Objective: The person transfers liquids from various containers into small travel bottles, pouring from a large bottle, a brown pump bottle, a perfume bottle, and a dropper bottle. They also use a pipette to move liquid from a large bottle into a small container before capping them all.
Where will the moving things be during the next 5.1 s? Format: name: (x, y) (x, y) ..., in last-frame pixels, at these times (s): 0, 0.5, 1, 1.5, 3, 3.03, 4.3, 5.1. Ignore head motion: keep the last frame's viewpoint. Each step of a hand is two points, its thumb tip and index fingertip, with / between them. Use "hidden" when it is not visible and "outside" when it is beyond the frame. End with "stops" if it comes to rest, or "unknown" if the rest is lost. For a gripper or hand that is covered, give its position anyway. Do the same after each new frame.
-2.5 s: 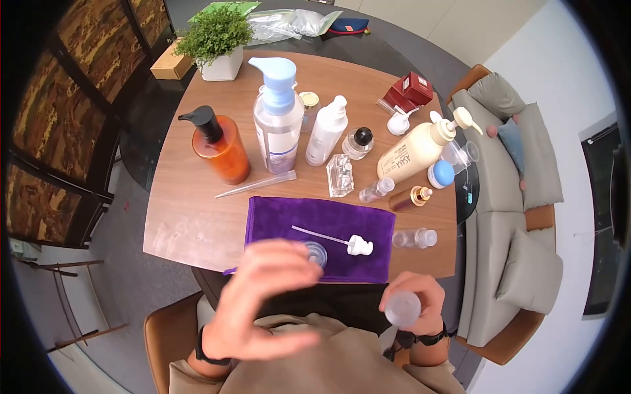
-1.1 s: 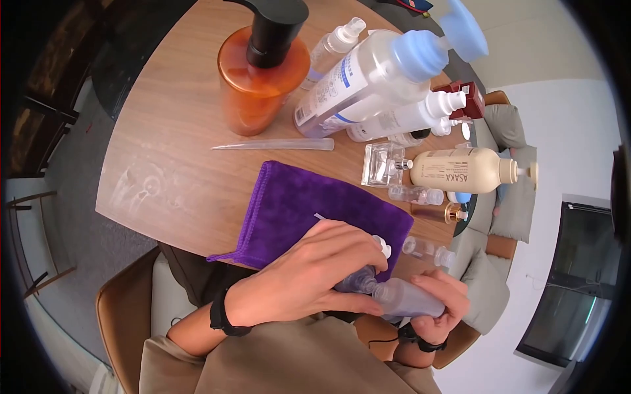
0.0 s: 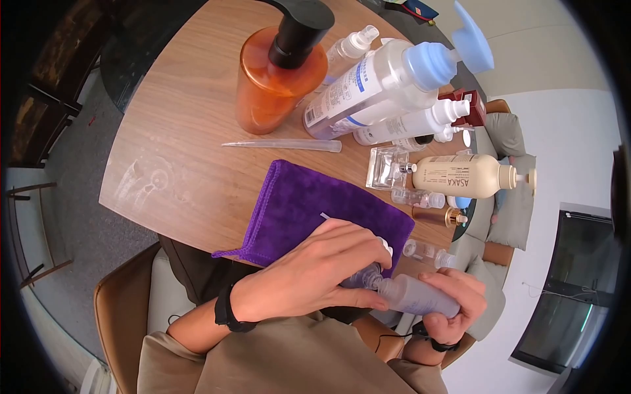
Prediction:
small frosted travel bottle: (418, 296) (425, 297) (429, 297) (429, 298) (424, 301) (425, 301) (430, 299) (383, 341)
left hand: (374, 312)/(384, 267) (373, 311)/(385, 266) (372, 310)/(385, 267) (368, 309)/(383, 267) (358, 296)/(379, 268) (358, 296)/(379, 268) (362, 294)/(379, 269) (380, 373)/(407, 319)
right hand: (417, 318)/(425, 272) (420, 313)/(430, 270) (421, 314)/(431, 272) (424, 320)/(434, 274) (424, 312)/(435, 277) (424, 312)/(435, 278) (424, 312)/(434, 278) (388, 337)/(378, 309)

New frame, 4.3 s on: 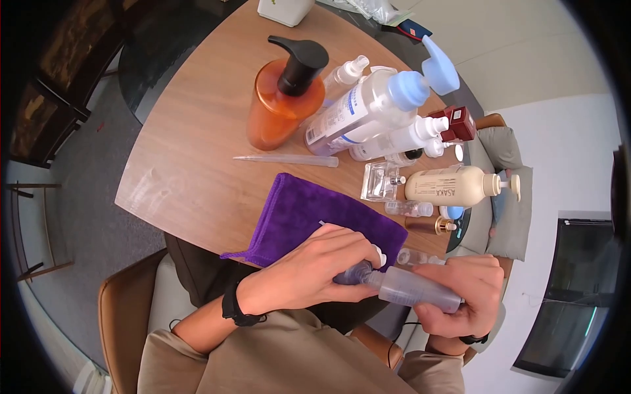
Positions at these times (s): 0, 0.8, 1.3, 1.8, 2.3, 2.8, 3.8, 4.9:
small frosted travel bottle: (416, 291) (352, 325) (330, 347) (332, 320) (329, 320) (329, 318) (345, 325) (430, 245)
small translucent screw cap: hidden hidden (392, 309) (380, 327) (363, 326) (370, 327) (381, 331) (449, 250)
left hand: (356, 291)/(371, 268) (373, 364)/(397, 311) (359, 372)/(372, 344) (359, 345)/(364, 318) (357, 346)/(362, 319) (355, 343)/(362, 316) (365, 345)/(369, 321) (333, 321)/(333, 305)
right hand: (412, 304)/(418, 270) (381, 332)/(370, 305) (393, 320)/(395, 305) (385, 334)/(388, 322) (370, 336)/(374, 323) (374, 336)/(384, 322) (385, 341)/(393, 327) (448, 250)/(454, 249)

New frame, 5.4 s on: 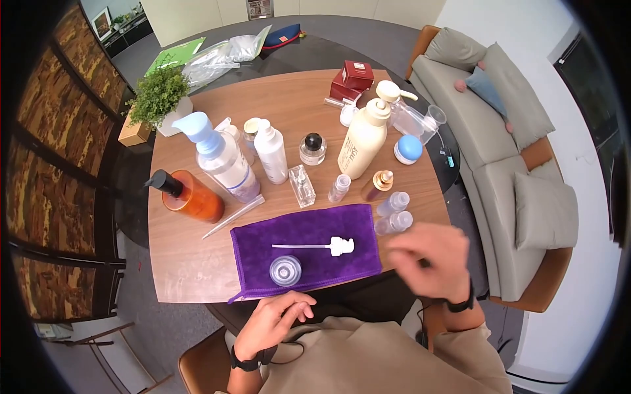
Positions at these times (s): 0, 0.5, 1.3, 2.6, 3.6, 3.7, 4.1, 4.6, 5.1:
blue-tinted clear bottle: (285, 271) (285, 271) (284, 270) (284, 271) (289, 277) (288, 276) (293, 289) (248, 284) (171, 239)
white pump head with tube: (340, 246) (343, 245) (380, 250) (309, 259) (287, 281) (286, 281) (262, 283) (236, 285) (148, 233)
left hand: (304, 305)/(312, 305) (262, 285)/(269, 286) (303, 289)/(281, 247) (303, 287)/(289, 249) (307, 287)/(293, 253) (309, 287)/(295, 255) (321, 296)/(304, 273) (271, 294)/(249, 269) (181, 239)/(170, 225)
right hand: (387, 251)/(391, 241) (340, 259)/(343, 237) (369, 278)/(349, 247) (287, 299)/(272, 266) (298, 295)/(281, 278) (296, 291)/(285, 274) (293, 298)/(296, 280) (320, 306)/(316, 264) (364, 298)/(363, 285)

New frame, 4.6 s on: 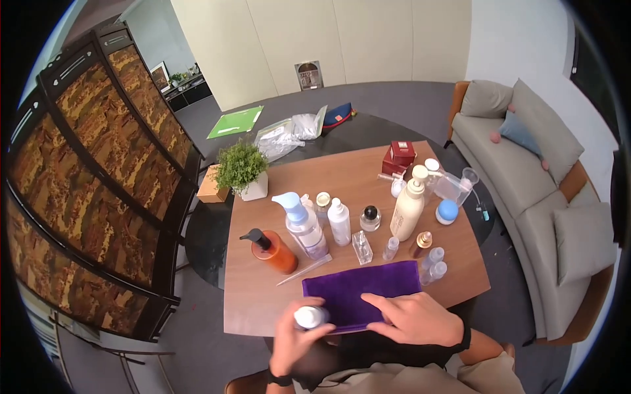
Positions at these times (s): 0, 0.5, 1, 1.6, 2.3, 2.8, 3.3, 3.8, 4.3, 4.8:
blue-tinted clear bottle: (315, 317) (252, 281) (260, 274) stops
white pump head with tube: (307, 316) (234, 273) (244, 266) stops
small clear travel bottle: (434, 272) (434, 272) (434, 272) (434, 272) (432, 273) (432, 273) (432, 275) (378, 321) (369, 324) (357, 313)
small clear bottle cap: (440, 269) (440, 269) (440, 269) (440, 269) (439, 268) (438, 270) (437, 273) (392, 321) (378, 326) (385, 307)
left hand: (333, 326)/(317, 306) (261, 281)/(251, 270) (269, 275)/(258, 265) (240, 317)/(242, 325) (295, 316)/(292, 338) (300, 315)/(295, 336) (299, 314)/(294, 337) (385, 330)/(376, 309) (373, 330)/(364, 322) (364, 322)/(354, 314)
right hand: (371, 330)/(371, 299) (406, 332)/(407, 322) (416, 328)/(416, 318) (421, 321)/(416, 314) (428, 278)/(443, 265) (425, 276)/(439, 265) (427, 280)/(439, 270) (389, 327)/(388, 313) (373, 337)/(372, 314) (385, 321)/(381, 312)

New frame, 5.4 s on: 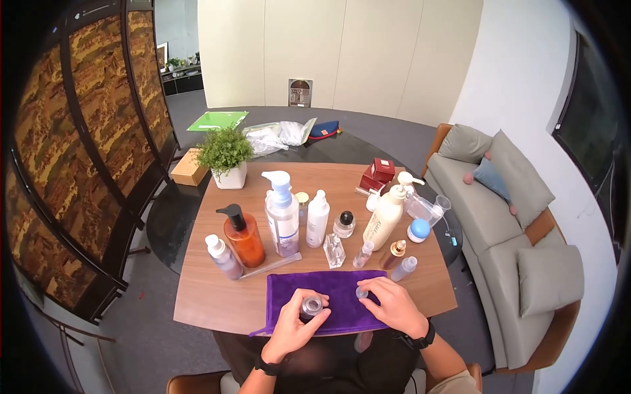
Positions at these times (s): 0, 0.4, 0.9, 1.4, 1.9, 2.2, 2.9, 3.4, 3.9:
small clear travel bottle: (311, 308) (310, 308) (313, 307) (313, 307) (312, 308) (313, 311) (302, 288) stops
amber bottle with black pump: (244, 239) (244, 239) (244, 239) (244, 242) (244, 223) (285, 258) (331, 289) stops
left hand: (329, 310)/(320, 299) (326, 311)/(316, 297) (326, 313)/(317, 298) (326, 314)/(318, 298) (325, 314)/(318, 299) (326, 319)/(319, 304) (321, 293)/(306, 278) (324, 285)/(306, 270) (331, 289)/(312, 269)
right hand: (363, 302)/(365, 289) (355, 283)/(354, 258) (256, 235)/(244, 202) (234, 230)/(231, 212) (240, 221)/(232, 198) (290, 253)/(275, 226) (330, 264)/(323, 267) (326, 266)/(320, 268) (326, 284)/(328, 259)

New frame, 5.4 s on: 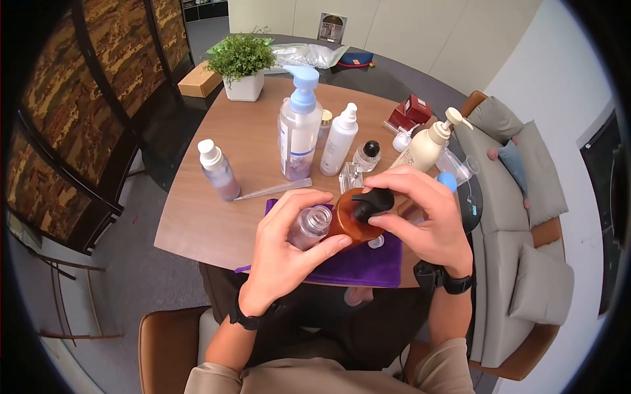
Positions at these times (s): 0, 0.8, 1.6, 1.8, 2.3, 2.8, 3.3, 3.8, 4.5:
small clear travel bottle: (310, 227) (321, 210) (320, 213) (320, 222) (335, 225) (340, 225) (333, 229) (332, 237) (327, 240)
amber bottle with black pump: (356, 218) (351, 230) (357, 226) (356, 220) (362, 230) (364, 227) (364, 229) (356, 202) (367, 208)
left hand: (345, 239)/(330, 200) (347, 228)/(335, 195) (344, 227)/(335, 197) (341, 228)/(333, 195) (363, 236)/(349, 200) (368, 236)/(353, 209) (365, 233)/(353, 210) (367, 237)/(344, 221) (366, 242)/(341, 230)
right hand: (375, 220)/(366, 185) (357, 202)/(348, 191) (378, 204)/(350, 195) (394, 212)/(371, 185) (352, 231)/(368, 195) (366, 224)/(364, 190) (371, 228)/(352, 202) (376, 232)/(359, 209) (361, 202)/(377, 189)

